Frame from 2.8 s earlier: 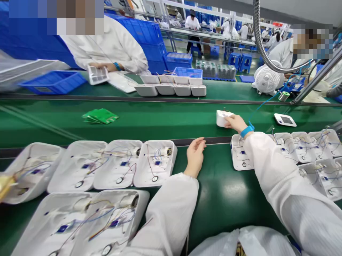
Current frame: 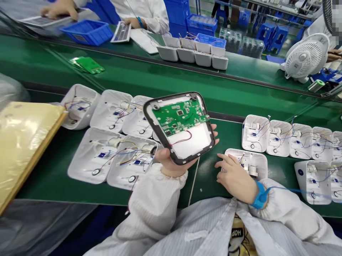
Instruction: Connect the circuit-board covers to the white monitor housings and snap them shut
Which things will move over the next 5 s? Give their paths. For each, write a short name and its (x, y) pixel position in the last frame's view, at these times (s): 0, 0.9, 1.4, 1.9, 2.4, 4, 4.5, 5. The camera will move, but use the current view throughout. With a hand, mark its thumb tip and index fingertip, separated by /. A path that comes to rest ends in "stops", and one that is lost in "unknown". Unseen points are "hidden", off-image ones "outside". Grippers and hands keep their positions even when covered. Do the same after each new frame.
monitor cover with screen and circuit board: (180, 128) (221, 142) (222, 145) (223, 146) (225, 147) hidden (229, 151) (227, 150)
left hand: (167, 149)/(202, 121) (223, 162)/(231, 148) (219, 169)/(232, 152) stops
right hand: (217, 178)/(219, 179) (224, 157)/(224, 158) (222, 159)/(223, 163) (221, 160)/(224, 163) (222, 159)/(224, 162) (226, 157)/(226, 160) (230, 156)/(221, 146) (241, 157)/(242, 149)

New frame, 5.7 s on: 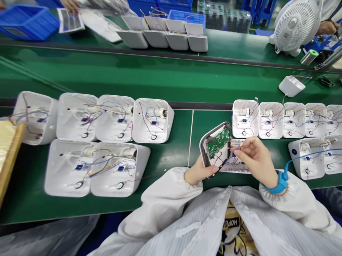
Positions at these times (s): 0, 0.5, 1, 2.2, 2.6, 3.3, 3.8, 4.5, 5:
monitor cover with screen and circuit board: (216, 147) hidden hidden (221, 152) (227, 148) (220, 148) (218, 142) (223, 142) (222, 141)
right hand: (235, 152)/(241, 149) (235, 145)/(232, 142) (234, 143)/(237, 148) (228, 152)/(228, 130) (233, 156)/(239, 131) (233, 142)/(234, 137) (229, 142)/(229, 144) (231, 142)/(229, 145) (228, 142)/(230, 145)

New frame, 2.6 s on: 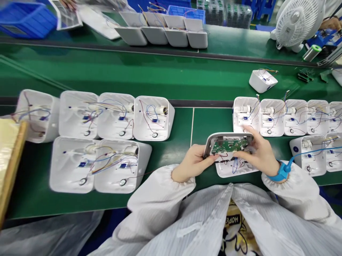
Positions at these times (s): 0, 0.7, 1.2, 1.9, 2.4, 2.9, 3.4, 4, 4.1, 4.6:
monitor cover with screen and circuit board: (228, 145) (221, 146) (219, 139) (224, 139) (222, 139) (225, 141) (229, 144) (230, 145) (230, 145) (238, 160)
left hand: (218, 156)/(219, 159) (227, 173)/(219, 133) (221, 169)/(225, 136) (223, 164)/(231, 139) (220, 165)/(228, 138) (225, 169)/(227, 133) (227, 170)/(229, 135) (227, 172)/(229, 137) (227, 173)/(229, 137) (229, 175)/(240, 152)
right hand: (234, 153)/(240, 128) (234, 139)/(235, 134) (230, 139)/(230, 141) (232, 139)/(230, 143) (228, 139)/(231, 142) (226, 160)/(232, 157) (235, 152)/(229, 153) (236, 152)/(232, 155) (236, 151)/(233, 154) (244, 147)/(239, 146)

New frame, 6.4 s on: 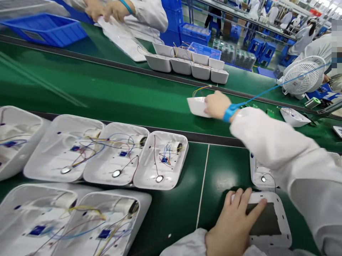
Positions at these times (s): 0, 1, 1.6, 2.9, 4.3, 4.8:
monitor cover with screen and circuit board: (262, 219) (260, 211) (260, 214) (260, 214) (261, 216) (259, 212)
white monitor housing with wires: (200, 106) (236, 83) stops
white monitor housing with wires: (294, 117) hidden (276, 112) (252, 88) stops
white monitor housing with wires: (262, 173) (262, 173) (262, 173) (265, 164) (280, 102) (274, 97)
white monitor housing with wires: (293, 167) (293, 167) (293, 167) (292, 172) (294, 92) hidden
left hand: (253, 233)/(265, 202) (256, 223)/(262, 197) (250, 224)/(262, 198) (251, 227)/(262, 196) (260, 233)/(263, 199) unknown
right hand: (214, 109)/(216, 107) (253, 99)/(250, 94) (284, 117)/(282, 113) (265, 149)/(263, 145) (293, 102)/(298, 105) unknown

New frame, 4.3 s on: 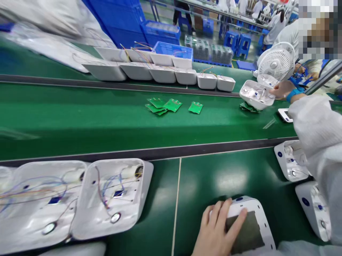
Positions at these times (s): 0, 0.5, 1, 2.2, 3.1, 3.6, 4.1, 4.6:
white monitor housing with wires: (245, 229) (245, 229) (245, 229) (242, 223) (264, 230) (254, 249) stops
monitor cover with screen and circuit board: (245, 229) (243, 221) (241, 214) (244, 219) (262, 221) (249, 236) (254, 236) (251, 232)
white monitor housing with wires: (256, 95) (250, 90) (244, 86) (247, 89) stops
white monitor housing with wires: (268, 82) hidden hidden (264, 91) stops

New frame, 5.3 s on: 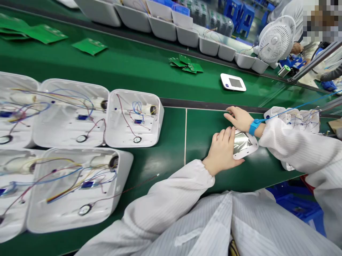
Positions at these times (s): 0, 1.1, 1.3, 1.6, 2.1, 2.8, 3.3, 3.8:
white monitor housing with wires: (243, 145) (256, 139) (242, 129) (243, 101) (247, 77) stops
monitor cover with screen and circuit board: (242, 142) (261, 143) (247, 136) (245, 95) (247, 72) stops
monitor cover with screen and circuit board: (233, 82) (233, 82) (233, 82) (233, 82) (205, 69) (228, 133) (212, 141) (170, 140)
white monitor housing with wires: (293, 151) (293, 151) (293, 151) (293, 151) (293, 151) (293, 151) (284, 153) (246, 148)
left hand: (242, 159)/(234, 128) (216, 145)/(228, 130) (214, 136)/(218, 137) (216, 123)/(212, 118) (221, 130)/(222, 127) (221, 137)/(228, 133) (210, 146)/(225, 132) (175, 153)/(191, 124)
right hand: (224, 113)/(226, 110) (258, 165)/(274, 133) (254, 149)/(250, 127) (260, 97)/(253, 98) (211, 89)/(212, 80) (265, 135)/(260, 134) (277, 138)/(280, 140) (243, 140)/(248, 141)

